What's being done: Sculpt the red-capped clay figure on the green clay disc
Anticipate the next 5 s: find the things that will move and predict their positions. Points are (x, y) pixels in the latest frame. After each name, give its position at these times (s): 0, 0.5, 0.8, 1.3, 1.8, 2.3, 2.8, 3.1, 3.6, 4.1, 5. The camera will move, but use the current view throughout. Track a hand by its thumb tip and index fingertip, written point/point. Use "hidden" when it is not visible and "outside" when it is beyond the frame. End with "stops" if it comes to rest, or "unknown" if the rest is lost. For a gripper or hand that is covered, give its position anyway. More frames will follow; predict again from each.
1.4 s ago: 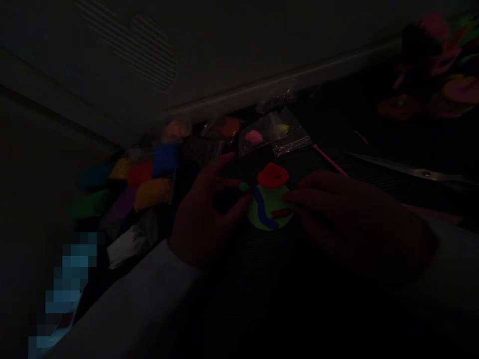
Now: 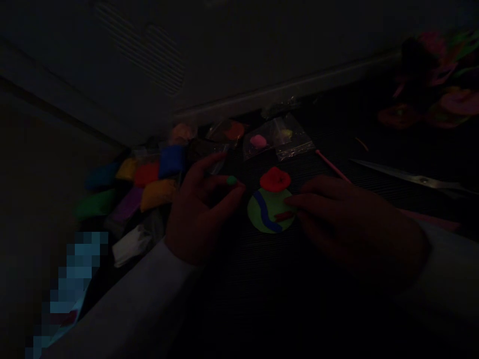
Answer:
small green clay ball with brown stem: (231, 181) (248, 208) (261, 228) (267, 235) (274, 240) (277, 238) (273, 234) (273, 235) (278, 238) (281, 239) (277, 237)
left hand: (246, 190)/(225, 156) (264, 219)/(257, 176) (281, 246)/(274, 214) (273, 253)/(269, 219) (278, 257)/(276, 227) (278, 256)/(278, 229) (279, 245)/(277, 223) (279, 245)/(277, 231) (281, 251)/(282, 233) (284, 251)/(282, 234) (278, 245)/(281, 227)
right hand: (302, 216)/(283, 205) (297, 235)/(286, 217) (293, 247)/(282, 244) (304, 251)/(287, 241) (304, 246)/(290, 239) (301, 248)/(290, 241) (302, 245)/(291, 235) (299, 249)/(287, 236) (299, 248)/(289, 243) (300, 250)/(290, 245) (302, 250)/(292, 238)

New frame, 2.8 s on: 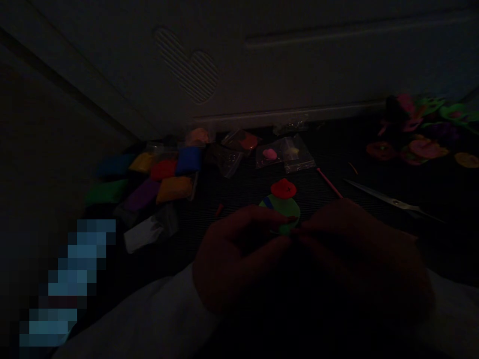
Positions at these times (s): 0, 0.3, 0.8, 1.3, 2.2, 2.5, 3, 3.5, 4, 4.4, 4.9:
left hand: (290, 239)/(289, 222) (290, 239)/(289, 228) (291, 244)/(291, 230) (293, 244)/(291, 232) (289, 239)/(291, 226) (288, 239)/(291, 228) (293, 243)/(291, 234) (295, 246)/(292, 233) (294, 243)/(292, 231) (293, 242)/(291, 229) (293, 248)/(294, 226)

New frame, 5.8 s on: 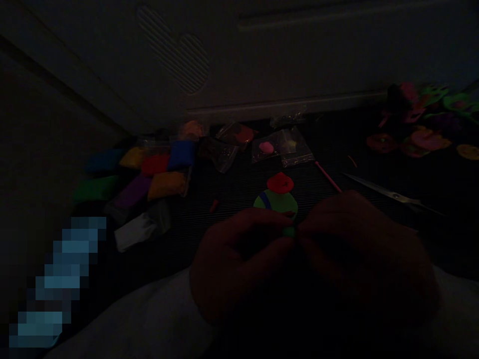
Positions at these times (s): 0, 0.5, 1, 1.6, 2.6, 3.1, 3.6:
small green clay ball with brown stem: (289, 232) (287, 229) (286, 228) (275, 221) (268, 215) (202, 173) (216, 184)
metal scissors: (392, 194) (392, 194) (392, 194) (392, 194) hidden hidden (291, 230)
left hand: (293, 243)/(292, 225) (288, 239)/(289, 223) (288, 237)/(289, 220) (281, 227)/(277, 213) (276, 224)/(267, 209) (208, 176)/(202, 167) (220, 188)/(215, 180)
right hand: (305, 235)/(300, 231) (306, 238)/(301, 232) (309, 236)/(301, 231) (366, 185)/(356, 168) unknown

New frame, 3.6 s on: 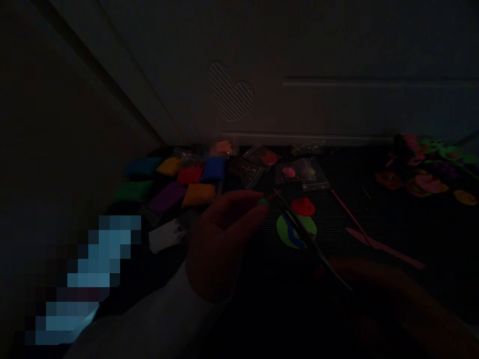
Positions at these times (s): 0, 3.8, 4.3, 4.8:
small green clay ball with brown stem: (263, 202) (236, 173) (205, 155) (214, 156)
metal scissors: (314, 249) (353, 246) stops
left hand: (268, 206)/(261, 198) (242, 177)/(234, 168) (209, 158)/(200, 150) (214, 161)/(209, 149)
right hand: (355, 306)/(333, 266) (347, 216)/(342, 213) (241, 221)/(246, 224) (241, 229)/(242, 214)

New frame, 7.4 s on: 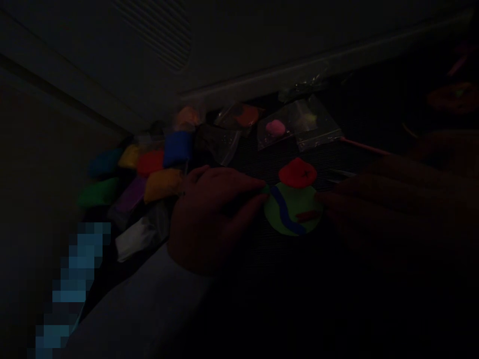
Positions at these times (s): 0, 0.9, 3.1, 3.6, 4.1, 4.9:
left hand: (263, 197)/(263, 187) (263, 204)/(265, 167) (266, 195)/(258, 152) (265, 196)/(258, 156) (269, 200)/(269, 180) (267, 198)/(267, 179)
right hand: (348, 216)/(334, 218) (342, 217)/(331, 217) (339, 208)/(331, 215) (337, 208)/(328, 212) (342, 207)/(327, 213) (343, 206)/(327, 211)

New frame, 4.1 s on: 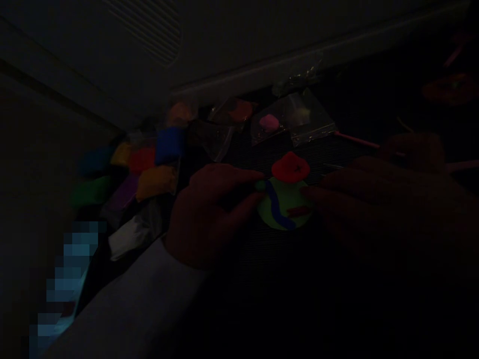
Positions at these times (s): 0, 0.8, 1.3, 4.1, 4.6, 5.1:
left hand: (262, 196)/(262, 177) (260, 195)/(260, 175) (262, 197)/(262, 180) (259, 195)/(255, 153) (255, 199)/(254, 152) (261, 197)/(266, 178)

